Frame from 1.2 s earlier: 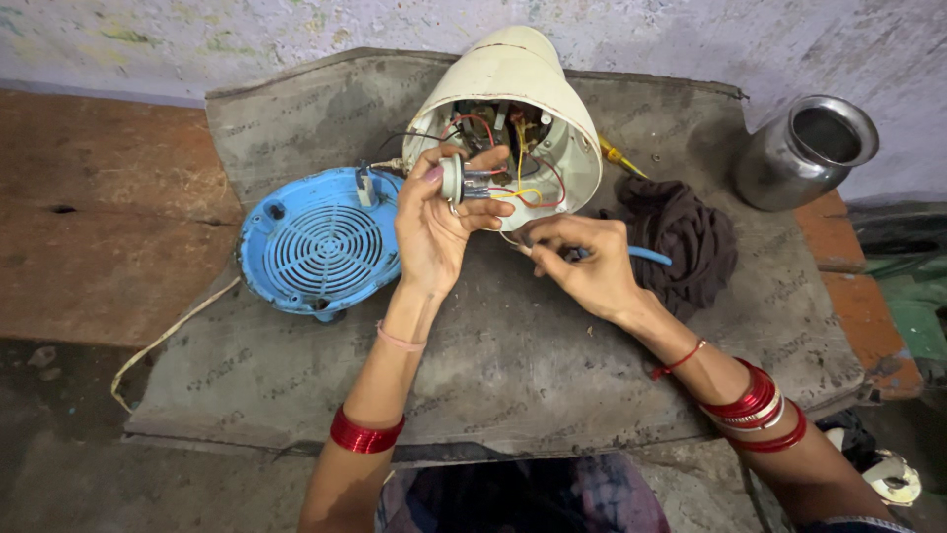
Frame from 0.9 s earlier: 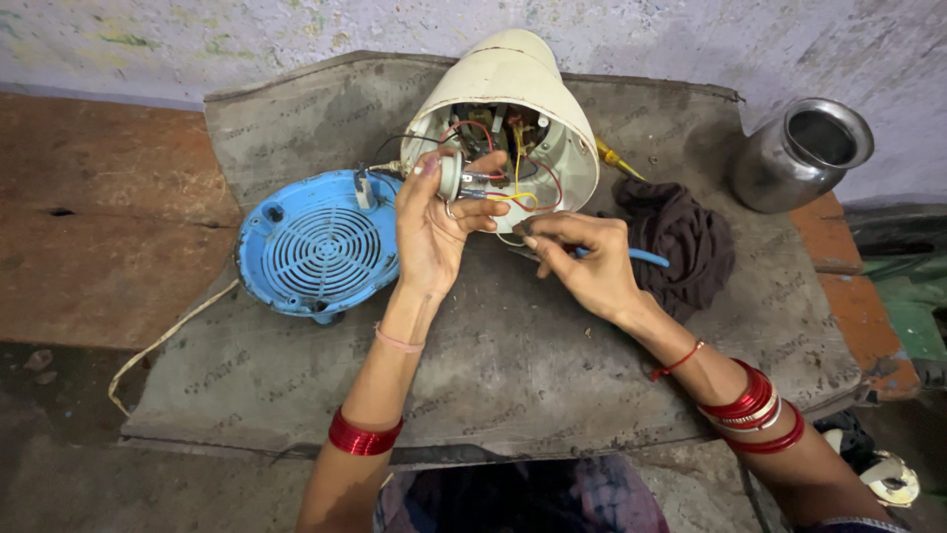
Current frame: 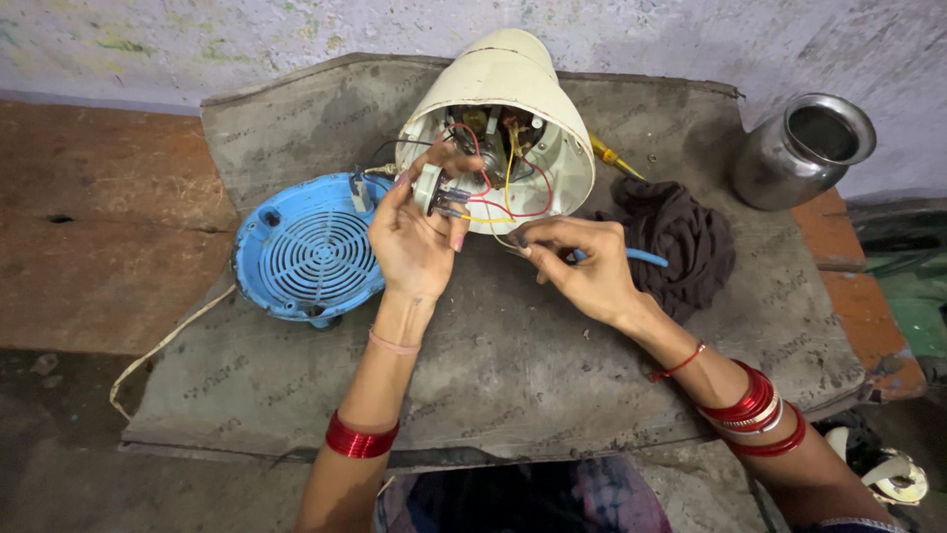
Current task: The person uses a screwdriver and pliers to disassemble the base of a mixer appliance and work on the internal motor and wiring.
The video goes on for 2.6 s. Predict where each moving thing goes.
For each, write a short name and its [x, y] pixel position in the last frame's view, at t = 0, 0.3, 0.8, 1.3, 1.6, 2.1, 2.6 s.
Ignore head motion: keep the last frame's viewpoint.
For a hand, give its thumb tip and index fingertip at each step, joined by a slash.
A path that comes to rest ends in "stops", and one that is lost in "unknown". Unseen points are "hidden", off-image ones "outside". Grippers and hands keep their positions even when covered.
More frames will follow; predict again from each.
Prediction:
round rotary switch: [431, 190] [433, 195] [438, 198] [456, 184] [457, 179] stops
left hand: [403, 177]/[446, 145] [404, 183]/[451, 153] [411, 187]/[457, 159] [429, 186]/[465, 155] [432, 177]/[463, 152] stops

